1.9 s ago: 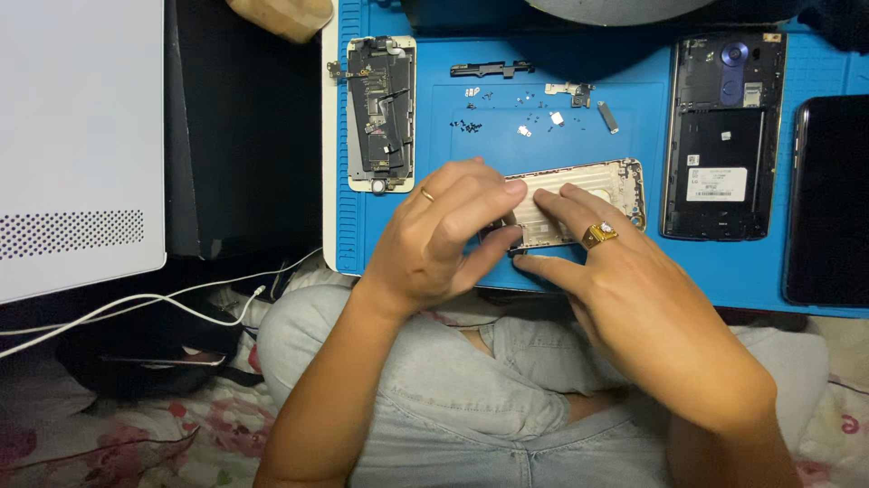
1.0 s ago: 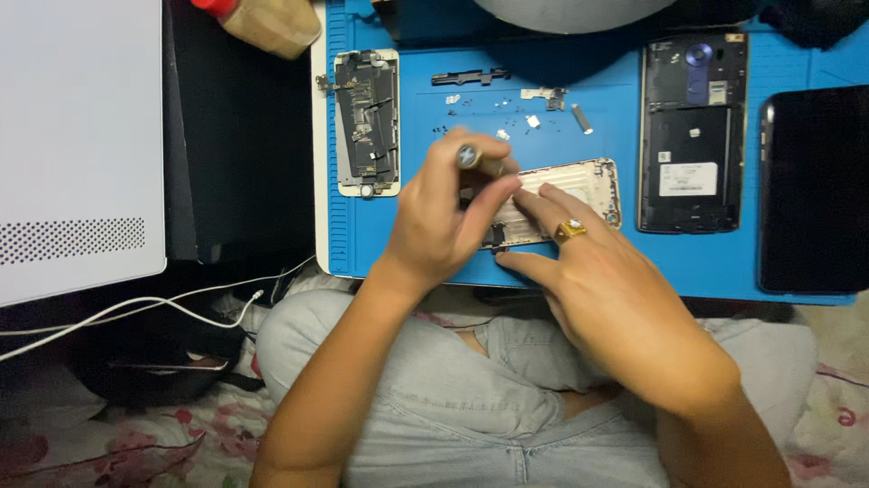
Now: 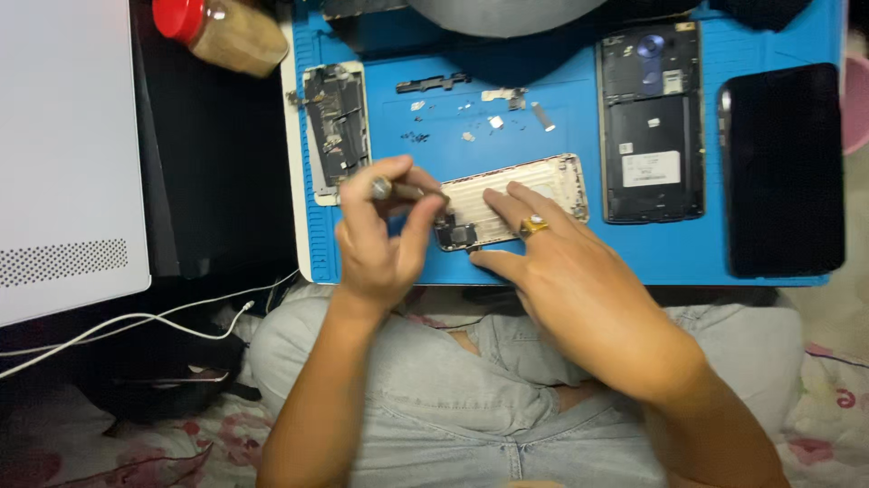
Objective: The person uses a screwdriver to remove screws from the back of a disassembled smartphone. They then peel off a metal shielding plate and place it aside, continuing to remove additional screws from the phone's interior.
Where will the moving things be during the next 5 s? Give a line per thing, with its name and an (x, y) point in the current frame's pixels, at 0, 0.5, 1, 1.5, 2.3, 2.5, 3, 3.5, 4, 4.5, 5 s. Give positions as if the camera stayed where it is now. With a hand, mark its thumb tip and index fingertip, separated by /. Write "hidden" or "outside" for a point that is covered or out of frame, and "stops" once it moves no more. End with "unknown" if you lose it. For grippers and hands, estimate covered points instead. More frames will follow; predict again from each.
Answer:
gold precision screwdriver: (406, 192) (446, 221) hidden hidden hidden hidden (440, 229) (484, 132) (530, 94) (386, 178) (405, 229)
left hand: (435, 201)/(403, 165) (466, 235)/(429, 207) (474, 241)/(454, 218) (474, 241)/(468, 242) (468, 242)/(453, 213) (465, 243)/(462, 220) (461, 235)/(426, 212) (508, 142)/(494, 133) (545, 111)/(537, 98) (411, 176)/(400, 165) (426, 244)/(370, 201)
right hand: (517, 281)/(477, 257) (516, 278)/(472, 257) (523, 279)/(482, 255) (513, 268)/(508, 260) (514, 276)/(486, 259) (520, 275)/(484, 256) (514, 276)/(472, 255) stops

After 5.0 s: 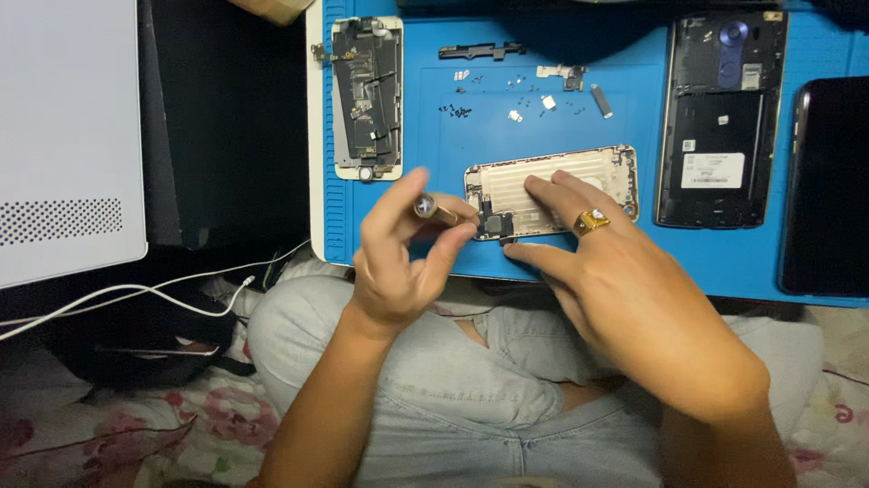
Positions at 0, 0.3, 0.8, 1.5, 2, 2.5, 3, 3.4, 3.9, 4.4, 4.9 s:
gold precision screwdriver: (447, 213) (449, 218) hidden hidden hidden hidden (442, 229) (416, 217) (399, 191) (562, 69) (553, 66)
black speaker module with metal plate: (498, 224) (498, 224) (498, 224) (498, 224) (498, 224) (498, 224) (498, 224) (497, 228) (570, 174) (661, 108) (649, 93)
left hand: (466, 231)/(414, 178) (469, 233)/(432, 203) (474, 244)/(467, 235) (477, 247)/(449, 236) (466, 251)/(462, 241) (458, 241)/(452, 225) (461, 238)/(426, 227) (434, 230)/(375, 181) (416, 199)/(341, 130) (591, 82)/(576, 69) (588, 82)/(571, 57)
right hand: (542, 275)/(511, 252) (546, 275)/(510, 253) (548, 273)/(512, 251) (542, 272)/(509, 251) (543, 274)/(511, 250) (538, 275)/(509, 252) (507, 243)/(517, 192) (501, 245)/(513, 213) (505, 240)/(512, 233) (672, 116)/(689, 115) (659, 98)/(661, 82)

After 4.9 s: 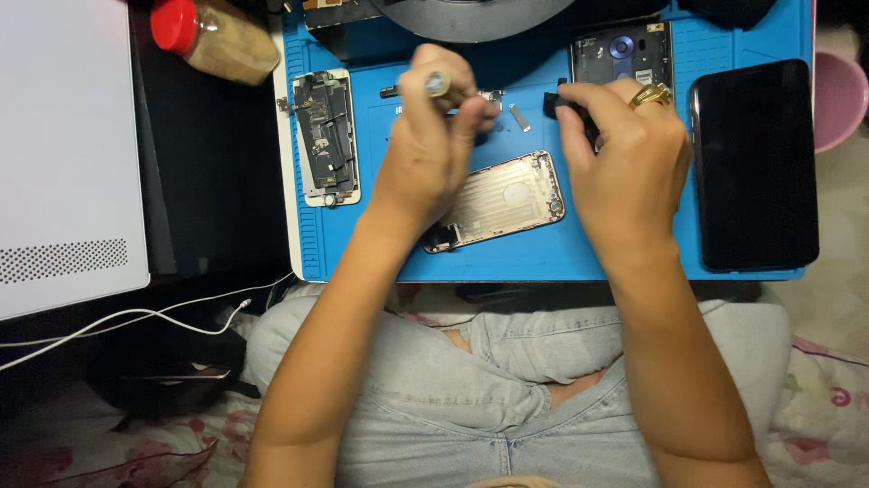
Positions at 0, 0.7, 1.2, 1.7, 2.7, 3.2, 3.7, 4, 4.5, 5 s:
gold precision screwdriver: (445, 92) (303, 200) (343, 155) (340, 157) (393, 166) (397, 171) (400, 176) (402, 178) (406, 171) (379, 161)
black speaker module with metal plate: (555, 103) (554, 81) stops
left hand: (472, 102)/(463, 83) (318, 197)/(306, 189) (363, 176)/(347, 144) (362, 174)/(352, 147) (425, 184)/(369, 148) (426, 190)/(394, 169) (423, 183)/(382, 155) (420, 185)/(388, 157) (424, 183)/(391, 146) (408, 176)/(346, 121)
right hand: (567, 106)/(565, 92) (565, 100)/(559, 77) (500, 201)/(499, 150) (503, 255)/(491, 173) (473, 263)/(459, 187) stops

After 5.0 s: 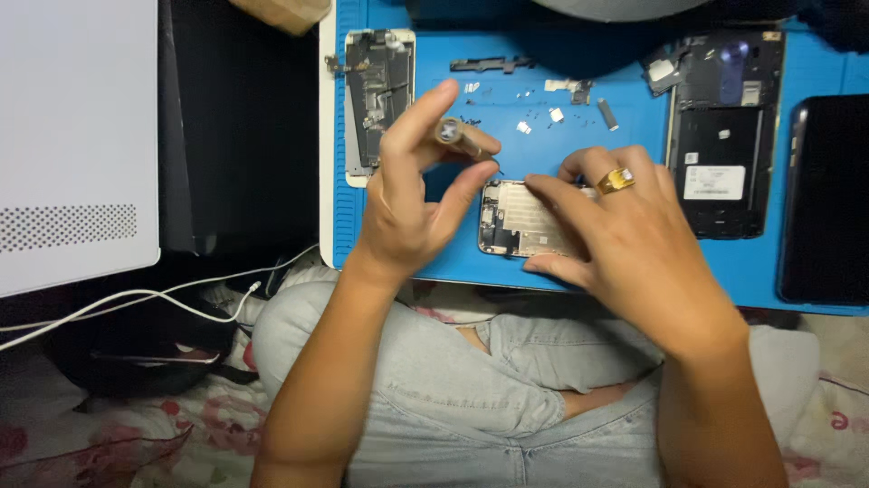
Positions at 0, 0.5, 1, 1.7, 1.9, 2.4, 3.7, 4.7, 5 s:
gold precision screwdriver: (467, 145) (579, 96) (485, 110) (473, 156) (479, 158) hidden hidden (481, 173) (484, 123)
left hand: (491, 167)/(444, 93) (590, 118)/(582, 98) (515, 121)/(509, 102) (495, 179)/(467, 116) (498, 180)/(474, 118) (506, 195)/(527, 166) (492, 185)/(512, 155) (495, 189)/(473, 140) (514, 142)/(509, 115)
right hand: (529, 267)/(534, 182) (525, 268)/(542, 191) (534, 270)/(535, 187) (535, 270)/(538, 184) (534, 270)/(539, 185) (537, 268)/(540, 179) (524, 259)/(518, 191) stops

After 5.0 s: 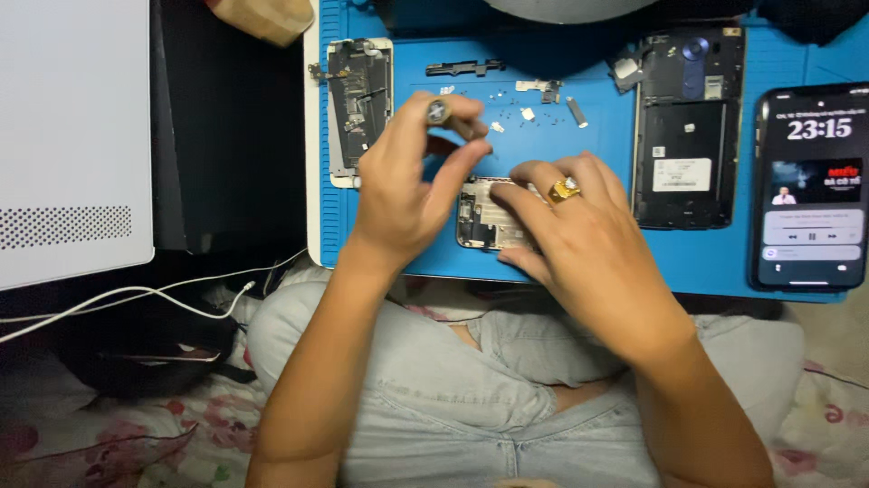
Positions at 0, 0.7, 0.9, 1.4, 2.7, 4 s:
gold precision screwdriver: (454, 122) (523, 83) (473, 91) (425, 137) (452, 163) (453, 174)
left hand: (482, 139)/(475, 113) (542, 102)/(531, 84) (503, 105)/(487, 88) (450, 168)/(404, 98) (464, 182)/(443, 130) (460, 185)/(449, 148)

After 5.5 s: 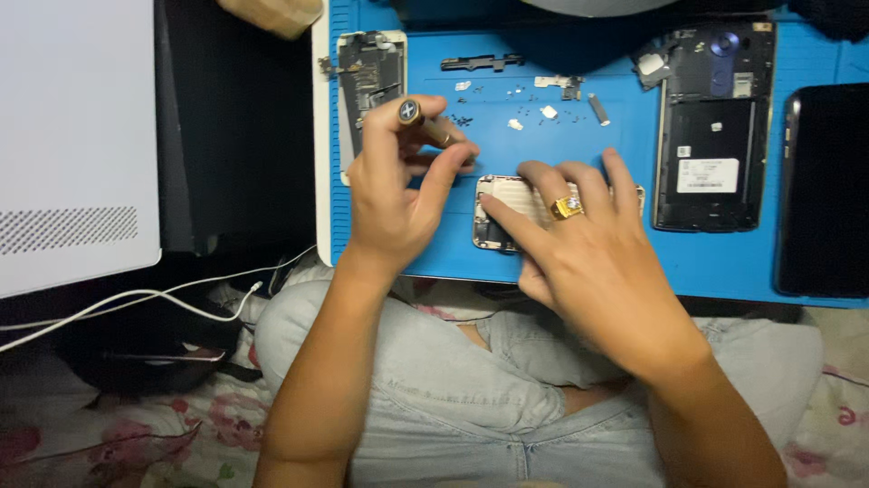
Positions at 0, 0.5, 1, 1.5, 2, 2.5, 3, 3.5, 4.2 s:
gold precision screwdriver: (433, 130) (533, 77) (425, 132) (368, 164) (443, 149) (460, 157) (474, 175) (468, 173) hidden
left hand: (461, 145)/(435, 108) (549, 106)/(540, 62) (456, 118)/(456, 132) (402, 166)/(371, 148) (466, 180)/(429, 100) (479, 180)/(451, 127) (484, 190)/(472, 149) (480, 186)/(463, 145) (486, 190)/(487, 163)
right hand: (530, 252)/(488, 202) (531, 196)/(518, 207) (500, 202)/(517, 208) (554, 127)/(556, 130) (520, 262)/(531, 173) (521, 256)/(532, 174) stops

